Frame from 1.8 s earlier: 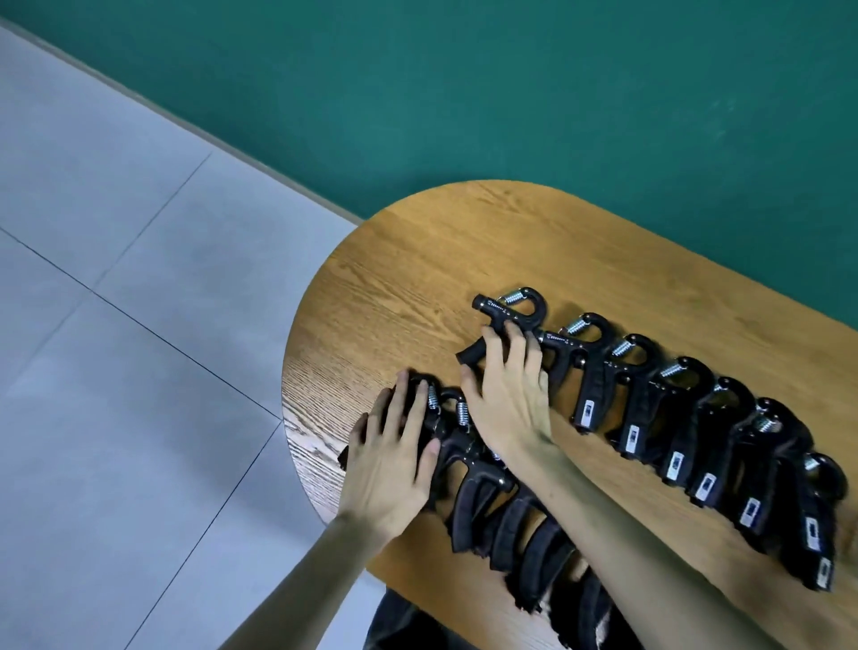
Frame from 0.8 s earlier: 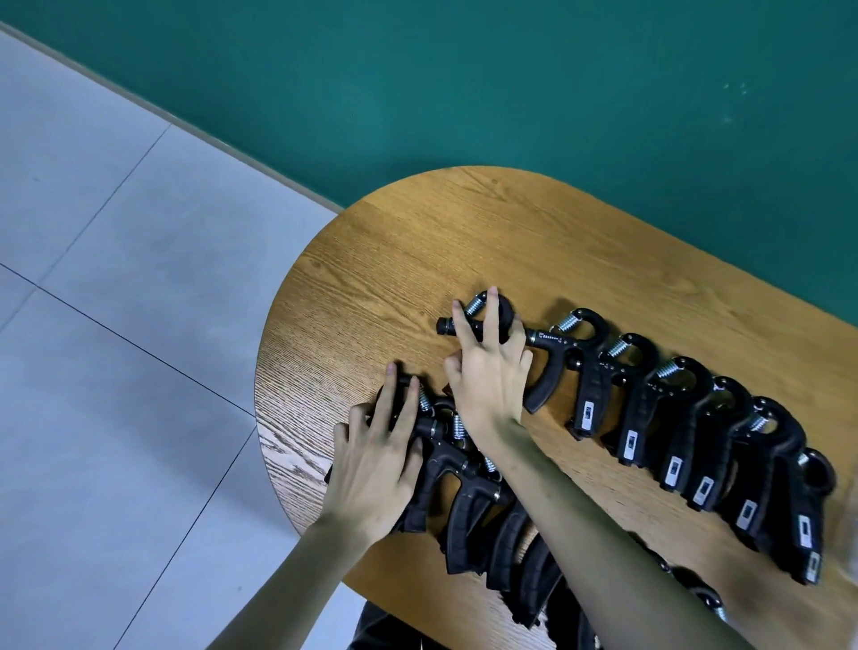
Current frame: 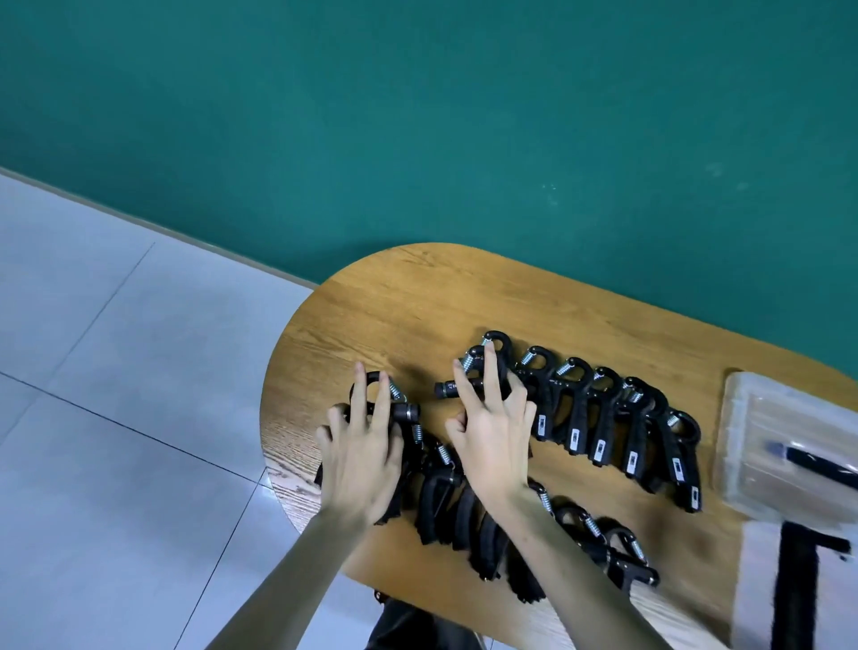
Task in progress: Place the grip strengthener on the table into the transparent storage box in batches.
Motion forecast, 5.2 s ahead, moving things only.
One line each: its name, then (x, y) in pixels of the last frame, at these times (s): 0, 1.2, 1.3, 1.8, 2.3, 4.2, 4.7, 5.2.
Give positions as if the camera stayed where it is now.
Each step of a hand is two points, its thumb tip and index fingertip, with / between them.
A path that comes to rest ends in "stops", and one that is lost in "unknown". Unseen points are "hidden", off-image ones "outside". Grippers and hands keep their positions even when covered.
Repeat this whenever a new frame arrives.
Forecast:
black grip strengthener with counter: (483, 402) outside outside outside outside outside stops
black grip strengthener: (367, 426) (734, 579) (786, 600) outside outside (800, 605) stops
left hand: (392, 429)/(378, 374) (765, 584)/(769, 504) (820, 606)/(824, 525) outside outside outside outside (560, 465)/(518, 413)
right hand: (469, 425)/(461, 371) (843, 632)/outside outside outside outside outside outside (598, 456)/(612, 391)

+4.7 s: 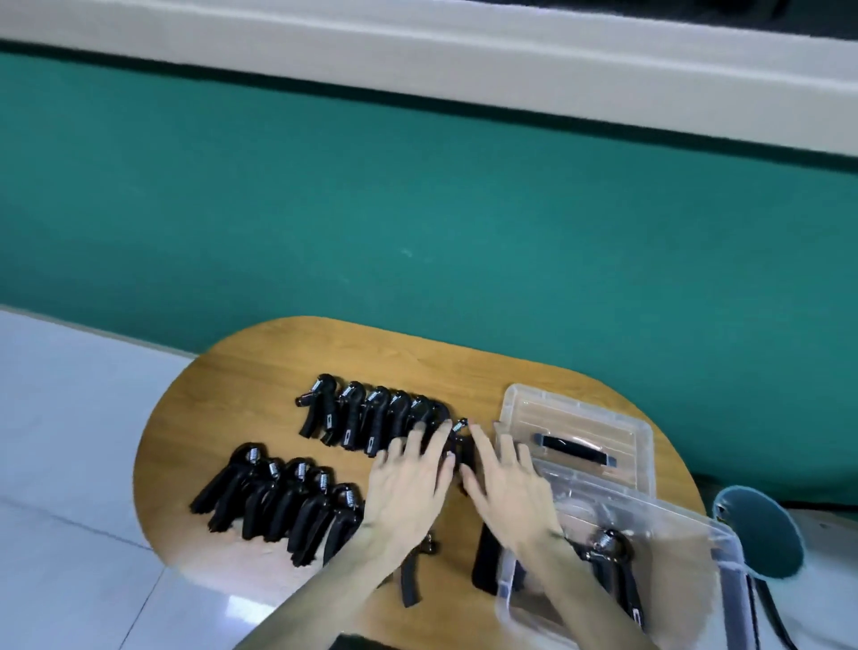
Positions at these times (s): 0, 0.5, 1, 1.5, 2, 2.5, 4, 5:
black grip strengthener with counter: (319, 405) (319, 405) (319, 405) (316, 404) (315, 409) (331, 414) (666, 570) (621, 565)
black grip strengthener: (231, 478) (231, 478) (231, 478) (228, 481) (228, 483) (240, 453) (567, 527) (543, 541)
left hand: (448, 456)/(443, 425) (279, 435)/(272, 411) (251, 448)/(238, 425) (243, 470)/(233, 440) (238, 477)/(234, 441) (253, 449)/(239, 410) (589, 549)/(581, 491) (558, 551)/(550, 501)
right hand: (464, 470)/(476, 427) (310, 428)/(325, 388) (278, 425)/(293, 393) (298, 420)/(304, 384) (306, 423)/(301, 388) (323, 427)/(317, 388) (632, 582)/(654, 524) (600, 576)/(612, 530)

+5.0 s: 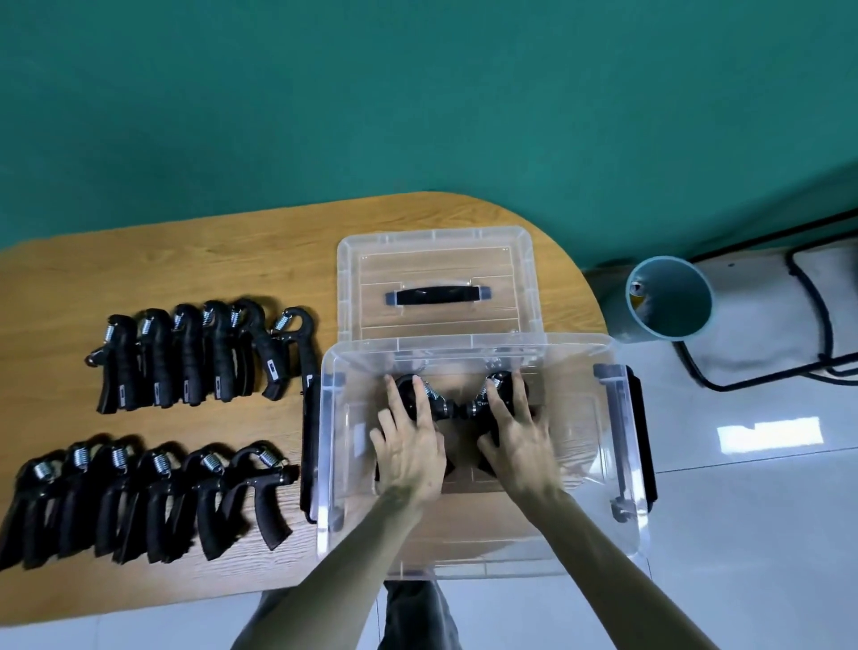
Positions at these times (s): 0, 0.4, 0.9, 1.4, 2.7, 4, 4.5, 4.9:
black grip strengthener: (413, 423) (414, 423) (415, 425) (382, 443) stops
black grip strengthener with counter: (117, 362) (117, 362) (117, 362) (117, 362) (117, 362) (110, 381) (101, 399) (95, 409)
black grip strengthener: (30, 509) (30, 509) (30, 509) (30, 509) (30, 509) (10, 519) outside outside
left hand: (434, 428)/(410, 376) (429, 431)/(408, 379) (444, 418)/(412, 376) (357, 387)/(362, 349) outside (32, 510)/outside (20, 508)/outside (8, 484)/outside
right hand: (486, 436)/(491, 381) (491, 453)/(490, 389) (484, 444)/(488, 377) (413, 405)/(412, 345) (29, 410)/(34, 360) (104, 397)/(67, 349) (98, 420)/(53, 371) (95, 432)/(43, 376)

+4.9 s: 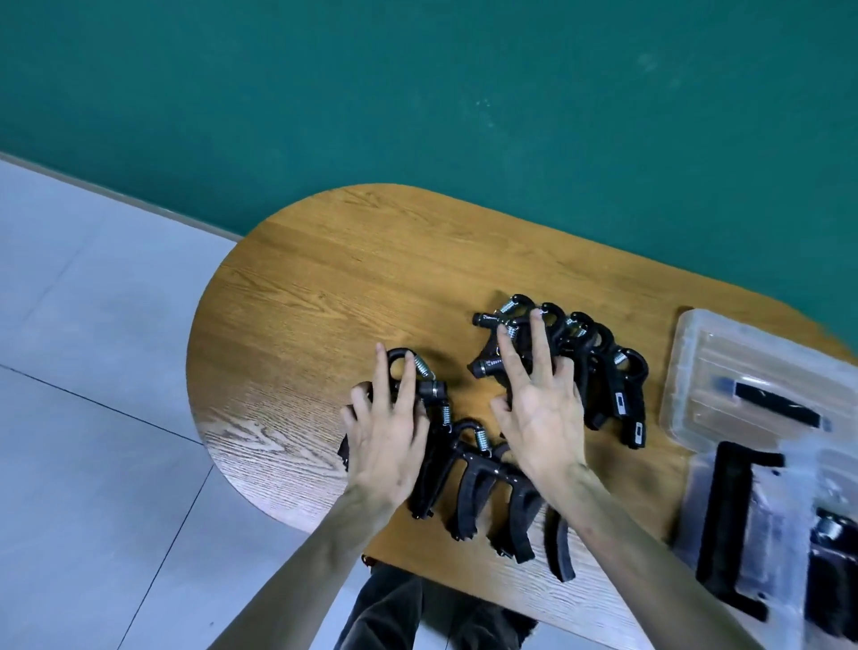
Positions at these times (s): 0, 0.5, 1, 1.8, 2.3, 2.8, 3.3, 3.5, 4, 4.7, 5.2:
black grip strengthener with counter: (526, 375) (752, 487) outside outside outside outside outside outside stops
black grip strengthener: (395, 405) (595, 467) outside outside (792, 543) (780, 540) (790, 543) (796, 545) (831, 566) stops
left hand: (417, 404)/(400, 349) (619, 482)/(618, 400) outside outside (812, 564)/(813, 497) (778, 560)/(810, 491) (800, 555)/(807, 487) (806, 551)/(808, 486) outside (642, 465)/(631, 395) (465, 423)/(463, 377)
right hand: (510, 395)/(512, 326) (717, 516)/(754, 420) outside outside outside outside outside (855, 589)/outside outside (695, 463)/(703, 398) (526, 399)/(535, 357)

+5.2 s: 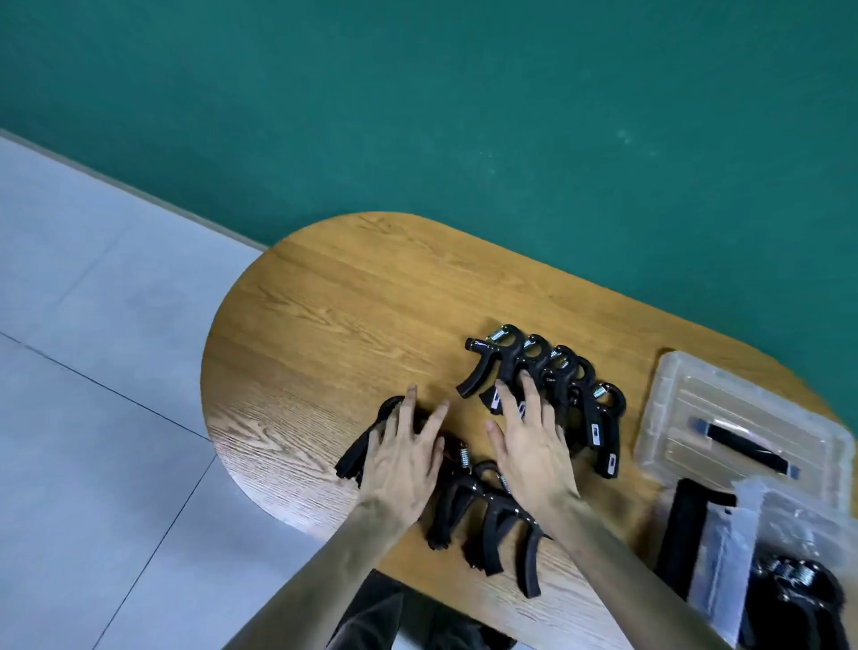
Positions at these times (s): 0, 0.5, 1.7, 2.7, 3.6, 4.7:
black grip strengthener with counter: (495, 362) (495, 362) (487, 379) (783, 490) outside (832, 625)
black grip strengthener: (379, 440) (379, 440) (383, 428) (615, 450) (806, 591) (709, 561)
left hand: (439, 437)/(440, 396) (409, 433)/(395, 394) (397, 432)/(387, 384) (646, 461)/(634, 398) (841, 613)/(830, 548) (728, 589)/(728, 519)
right hand: (493, 419)/(505, 383) (462, 379)/(482, 348) (470, 399)/(481, 345) (734, 517)/(775, 442) outside (814, 644)/(829, 576)

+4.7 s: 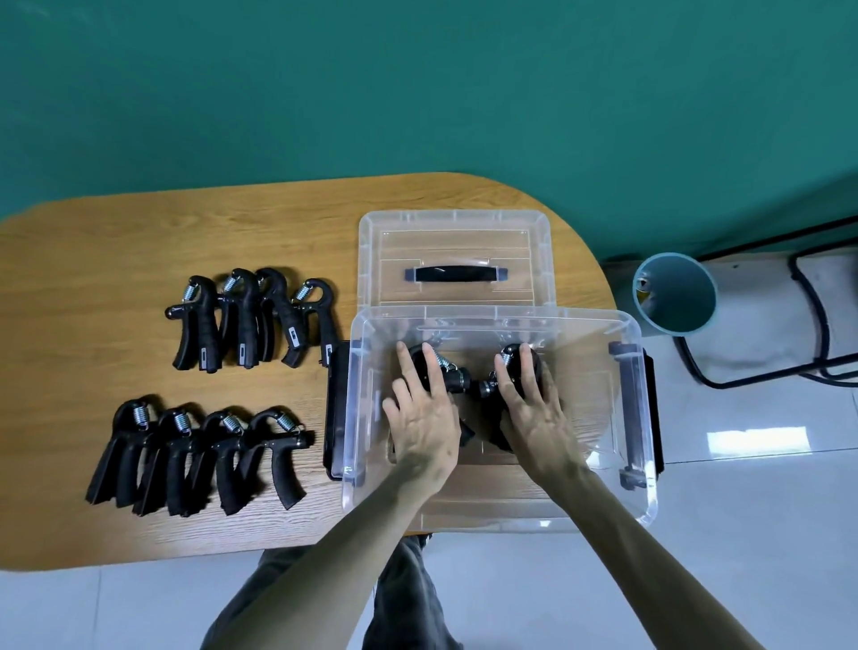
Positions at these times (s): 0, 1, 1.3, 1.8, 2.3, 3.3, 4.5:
black grip strengthener: (426, 394) (393, 418) (393, 418) (393, 418) hidden hidden hidden
black grip strengthener with counter: (196, 322) (196, 322) (196, 322) (196, 322) (196, 322) (183, 336) (376, 361)
black grip strengthener: (123, 449) (123, 449) (123, 449) (123, 449) (123, 449) (113, 443) (232, 393)
left hand: (444, 409)/(420, 352) (324, 382)/(311, 335) (155, 403)/(138, 356) (68, 436)/(52, 399) (126, 447)/(93, 408) (138, 452)/(92, 403) (261, 391)/(219, 331)
right hand: (515, 417)/(501, 357) (365, 381)/(375, 318) (196, 389)/(193, 320) (132, 372)/(143, 320) (145, 352)/(154, 303) (170, 355)/(155, 309) (356, 401)/(343, 313)

